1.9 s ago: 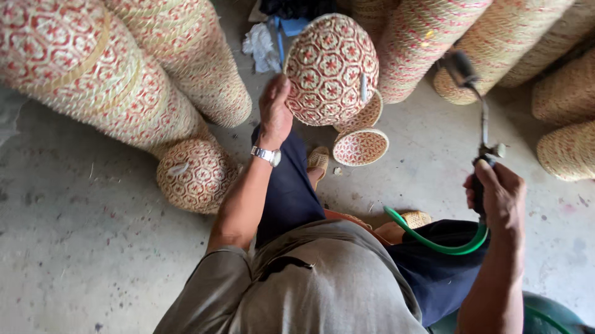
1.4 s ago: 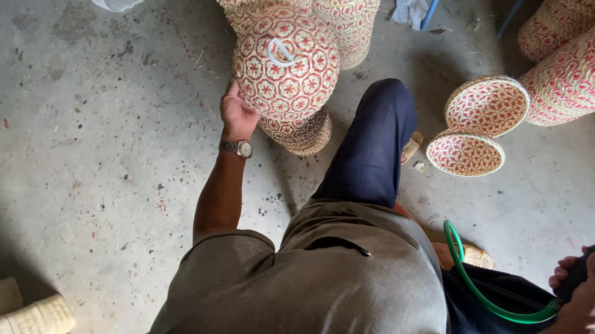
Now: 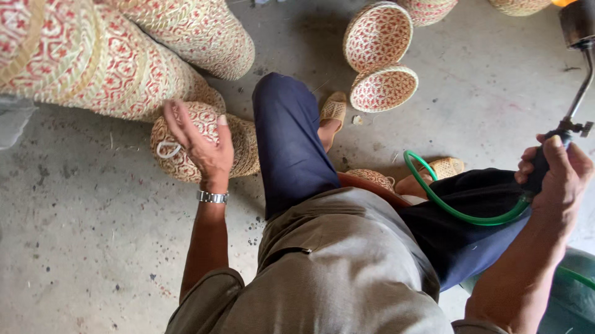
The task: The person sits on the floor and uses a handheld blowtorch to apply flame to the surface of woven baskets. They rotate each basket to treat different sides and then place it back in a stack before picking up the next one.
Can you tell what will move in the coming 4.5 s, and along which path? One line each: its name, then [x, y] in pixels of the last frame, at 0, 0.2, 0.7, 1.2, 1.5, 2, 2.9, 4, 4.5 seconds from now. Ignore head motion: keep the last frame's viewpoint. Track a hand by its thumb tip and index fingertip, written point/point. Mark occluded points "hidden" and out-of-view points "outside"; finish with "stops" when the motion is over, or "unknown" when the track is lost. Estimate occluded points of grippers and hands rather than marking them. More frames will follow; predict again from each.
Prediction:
gas blowtorch with green hose: [570, 113] [581, 102] [555, 86] [538, 81] [433, 106] [408, 102] [437, 130] [482, 95] [372, 120]
red-patterned woven dome basket: [383, 89] [383, 89] [386, 87] [376, 95] [396, 61] [378, 61] [343, 37] [371, 113] [347, 69]
left hand: [222, 117]/[177, 100] [336, 95]/[335, 72] [375, 98]/[375, 65] [354, 104]/[348, 98] [364, 80]/[354, 63] [339, 90]/[329, 61] [310, 81]/[296, 53] [320, 118]/[330, 99] [313, 103]/[306, 80]
right hand: [552, 142]/[539, 148] [551, 132]/[542, 132] [530, 119]/[524, 115] [526, 113]/[514, 112] [442, 143]/[441, 154] [408, 143]/[413, 146] [430, 167]/[431, 178] [459, 141]/[458, 141] [377, 157]/[387, 155]

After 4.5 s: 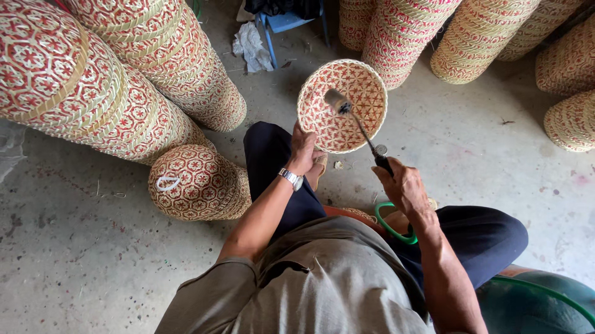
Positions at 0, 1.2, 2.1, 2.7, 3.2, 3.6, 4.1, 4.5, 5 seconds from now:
gas blowtorch with green hose: [367, 139] [366, 141] [404, 136] [417, 134] [395, 123] [444, 139] [436, 141] [440, 145] [437, 154]
red-patterned woven dome basket: [341, 107] [331, 86] [311, 75] [325, 92] [360, 86] [328, 83] [325, 85] [334, 93] [345, 110]
left hand: [314, 134]/[307, 117] [309, 123]/[293, 105] [293, 116]/[279, 103] [289, 98]/[288, 94] [318, 93]/[320, 97] [286, 66]/[285, 67] [311, 40]/[320, 21] [318, 56]/[331, 42] [341, 107]/[342, 96]
right hand: [375, 169]/[382, 168] [375, 171]/[380, 173] [410, 168]/[413, 182] [422, 161]/[425, 178] [402, 154]/[403, 164] [447, 175]/[445, 190] [446, 176]/[443, 194] [450, 178]/[448, 197] [443, 181]/[445, 200]

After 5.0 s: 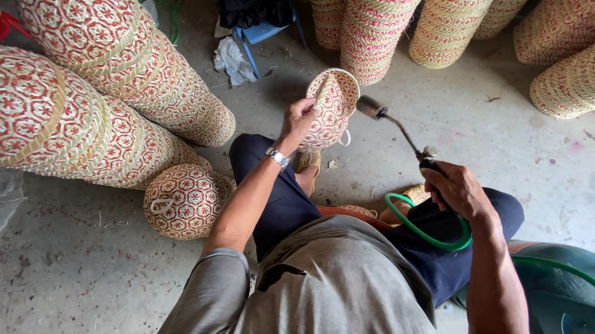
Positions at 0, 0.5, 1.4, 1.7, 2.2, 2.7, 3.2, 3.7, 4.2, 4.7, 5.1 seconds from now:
gas blowtorch with green hose: [413, 146] [410, 140] [405, 132] [401, 137] [395, 139] [375, 137] [415, 121] [405, 118] [452, 161] [442, 156] [439, 118]
red-patterned woven dome basket: [322, 113] [309, 102] [294, 74] [293, 77] [289, 72] [307, 90] [304, 79] [277, 68] [167, 167] [179, 195] [180, 200]
left hand: [318, 111]/[317, 100] [271, 90]/[277, 93] [246, 98]/[256, 88] [248, 95]/[254, 88] [238, 80]/[247, 78] [270, 95]/[278, 96] [257, 92]/[266, 84] [231, 85]/[238, 82] [117, 210]/[124, 189] [148, 216]/[116, 225] [180, 197]/[127, 196]
right hand: [423, 172]/[428, 189] [431, 169]/[431, 186] [419, 166]/[419, 181] [411, 169]/[413, 182] [423, 168]/[427, 184] [400, 164]/[407, 176] [428, 153]/[428, 168] [422, 152]/[422, 166] [439, 142]/[438, 156] [435, 143]/[436, 158] [444, 141]/[444, 151]

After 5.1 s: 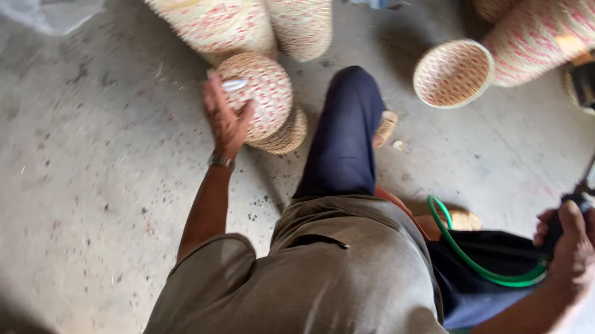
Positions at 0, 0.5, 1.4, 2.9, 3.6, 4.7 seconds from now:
gas blowtorch with green hose: [584, 184] outside [594, 173] [559, 201] [514, 194] [558, 168]
red-patterned woven dome basket: [454, 73] [454, 73] [431, 88] [449, 109] [434, 98] [468, 124]
left hand: [253, 104]/[209, 75] [447, 104]/[457, 67] [412, 76]/[414, 60] [394, 90]/[404, 69] [381, 92]/[385, 81] [425, 157]/[424, 142]
right hand: [568, 211]/[555, 220] [593, 236]/[585, 237] [566, 194]/[562, 194] [527, 226]/[514, 235] [502, 232]/[492, 246] [487, 180]/[504, 193]

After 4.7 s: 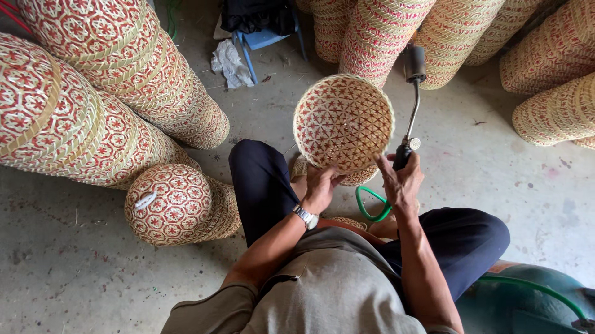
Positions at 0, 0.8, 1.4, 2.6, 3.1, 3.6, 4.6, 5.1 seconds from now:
gas blowtorch with green hose: [412, 125] [430, 125] [368, 152] [375, 155] [382, 148] [362, 135] [400, 157] [397, 149]
red-patterned woven dome basket: [343, 124] [357, 155] [316, 104] [293, 96] [298, 104] [317, 122] [301, 118] [303, 115]
left hand: [335, 162]/[330, 152] [318, 163]/[319, 151] [299, 142]/[298, 132] [272, 130]/[257, 120] [269, 126]/[261, 111] [283, 123]/[279, 118] [289, 90]/[292, 76] [294, 105]/[296, 98]
right hand: [379, 155]/[397, 158] [422, 159]/[421, 162] [374, 184]/[382, 186] [392, 181]/[394, 189] [396, 172]/[399, 187] [382, 162]/[384, 172] [419, 186]/[418, 201] [409, 172]/[410, 190]

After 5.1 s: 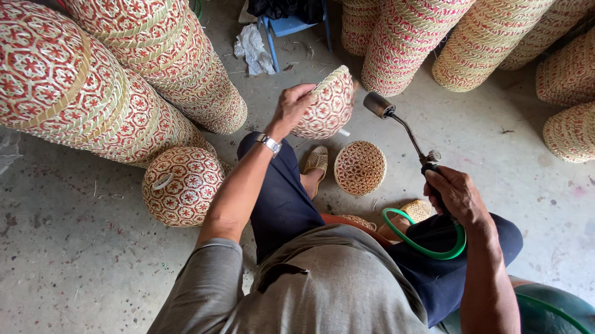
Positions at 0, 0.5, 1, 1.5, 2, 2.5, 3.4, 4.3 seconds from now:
gas blowtorch with green hose: [416, 148] [412, 147] [422, 146] [423, 139] [415, 152] [404, 151] [388, 154] [435, 137]
red-patterned woven dome basket: [323, 105] [307, 103] [306, 92] [297, 96] [307, 88] [309, 79] [309, 81] [304, 76]
left hand: [314, 94]/[317, 87] [269, 84]/[275, 89] [252, 81]/[262, 79] [253, 71]/[259, 72] [255, 89]/[270, 80] [263, 87]/[272, 85] [273, 93]/[280, 86] [263, 85]/[260, 71]
right hand: [427, 174]/[425, 192] [434, 178]/[431, 194] [439, 177]/[434, 192] [444, 170]/[444, 189] [438, 184]/[434, 201] [425, 183]/[421, 200] [413, 183]/[414, 199] [453, 170]/[446, 181]

